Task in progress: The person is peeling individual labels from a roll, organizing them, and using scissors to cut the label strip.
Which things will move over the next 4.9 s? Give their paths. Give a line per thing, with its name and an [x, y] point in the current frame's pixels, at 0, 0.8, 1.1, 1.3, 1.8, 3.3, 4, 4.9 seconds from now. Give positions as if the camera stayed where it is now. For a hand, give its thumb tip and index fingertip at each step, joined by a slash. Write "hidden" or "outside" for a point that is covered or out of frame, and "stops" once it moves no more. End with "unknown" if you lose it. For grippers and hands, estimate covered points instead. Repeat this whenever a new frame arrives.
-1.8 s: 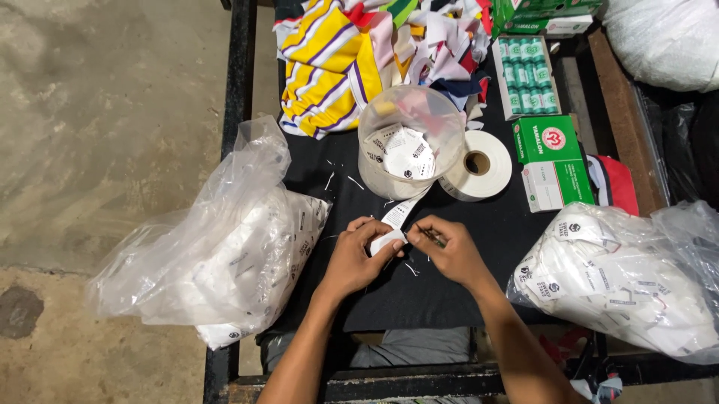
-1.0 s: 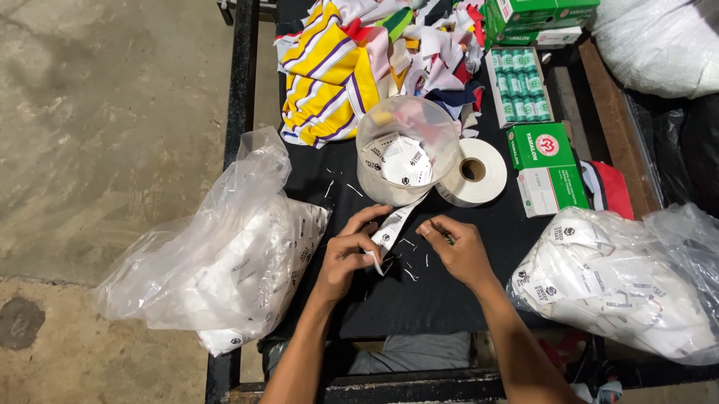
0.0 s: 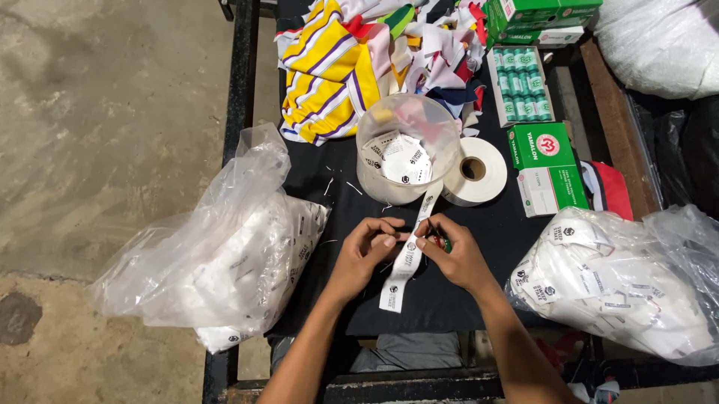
white printed label strip: [411, 249] [413, 250] [398, 242] [394, 244] [398, 248] stops
red and green thread snips: [442, 240] [450, 244] [422, 251] stops
left hand: [396, 239]/[394, 233] [405, 266]/[408, 255] [402, 264]/[401, 242] [399, 261]/[400, 241] [404, 267]/[409, 246] stops
right hand: [415, 239]/[417, 235] [431, 247]/[425, 242] [429, 246]/[418, 259] [426, 253]/[409, 256] [420, 259]/[414, 262] stops

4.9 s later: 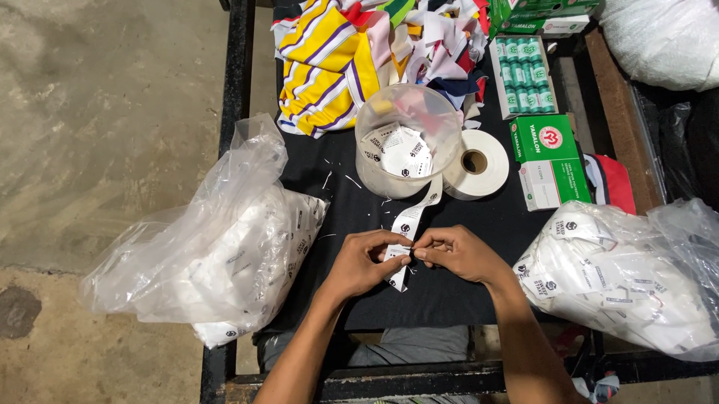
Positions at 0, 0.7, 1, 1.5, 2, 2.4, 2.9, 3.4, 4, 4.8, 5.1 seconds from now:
white printed label strip: [401, 240] [401, 240] [402, 240] [402, 241] [398, 239] [411, 246] [410, 234] [421, 231] [428, 226] [422, 228] [422, 227]
red and green thread snips: [418, 248] [419, 248] [419, 248] [419, 249] [440, 247] [399, 239] [380, 229] [374, 236] [386, 232] [397, 241] [400, 240]
left hand: [404, 261]/[410, 244] [405, 263]/[411, 246] [405, 262]/[411, 246] [406, 263]/[414, 247] [403, 253]/[409, 235] [409, 247]/[417, 242] [390, 230]/[397, 226] [361, 218]/[386, 224] [384, 234]/[396, 233] [396, 243]/[407, 246] [397, 244]/[407, 245]
right hand: [416, 252]/[414, 257] [416, 252]/[416, 259] [416, 252]/[415, 258] [414, 253]/[414, 260] [435, 255]/[426, 246] [422, 233]/[420, 230] [414, 243]/[418, 239] [418, 244]/[415, 222] [423, 242]/[417, 215] [419, 246]/[414, 216] [419, 246]/[412, 221]

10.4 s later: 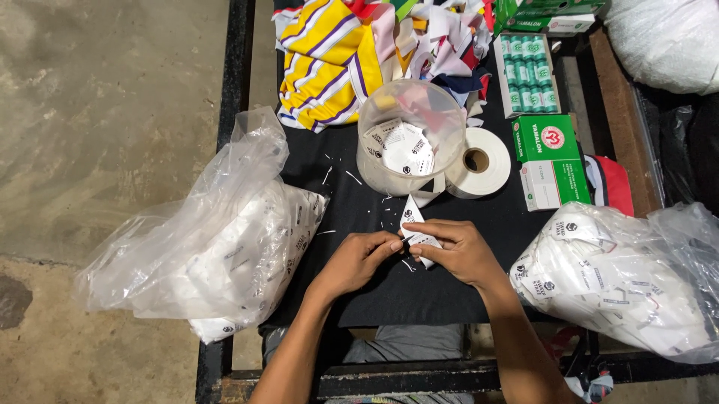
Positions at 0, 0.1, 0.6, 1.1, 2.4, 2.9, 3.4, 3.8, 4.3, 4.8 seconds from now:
white printed label strip: [417, 229] [417, 230] [414, 231] [412, 230] [394, 210] stops
red and green thread snips: [402, 240] [402, 240] [400, 241] [400, 241] [380, 245] [365, 229] [384, 243] [386, 245] [386, 247] [397, 254]
single white printed label: hidden hidden hidden hidden [416, 248] [417, 240] [431, 130] [400, 146] hidden hidden
left hand: [400, 242]/[412, 246] [400, 243]/[411, 246] [403, 240]/[409, 252] [404, 238]/[405, 255] [404, 260]/[400, 255] [388, 235]/[387, 239] [402, 246]/[396, 250] [401, 248]/[395, 252] [404, 247]/[402, 242] [412, 271]/[408, 238]
right hand: [414, 249]/[406, 224] [412, 249]/[405, 224] [411, 251]/[403, 227] [410, 251]/[402, 227] [407, 261]/[407, 205] [417, 245]/[415, 215] [436, 143]/[440, 107] [404, 149]/[394, 148] [453, 204]/[459, 184] [462, 197]/[470, 168]

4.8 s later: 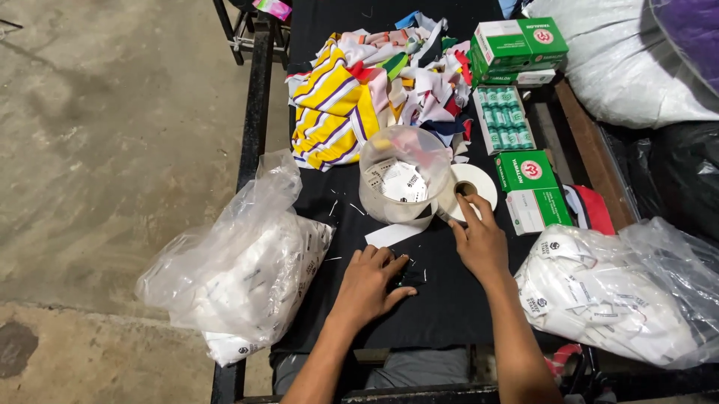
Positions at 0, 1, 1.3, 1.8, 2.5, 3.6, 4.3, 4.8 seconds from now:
white label roll: [466, 191] [467, 201] [460, 204] stops
white printed label strip: [394, 233] [405, 235] [401, 230] [414, 240] [399, 262] [373, 252] [376, 251] [380, 252]
red and green thread snips: [398, 273] [401, 278] [401, 278] hidden hidden [390, 281] [421, 255] [425, 246]
left hand: [413, 289]/[407, 259] [380, 248]/[380, 246] [371, 244]/[372, 245] [403, 273]/[397, 274] [389, 254]/[397, 242] [381, 250]/[382, 240] [378, 244]/[384, 239] [386, 254]/[389, 242]
right hand: [453, 221]/[459, 196] [452, 232]/[459, 210] [445, 231]/[447, 218] [413, 257]/[399, 254] [410, 289]/[386, 288] [396, 283]/[395, 281] [429, 258]/[421, 239] [420, 255]/[417, 252]

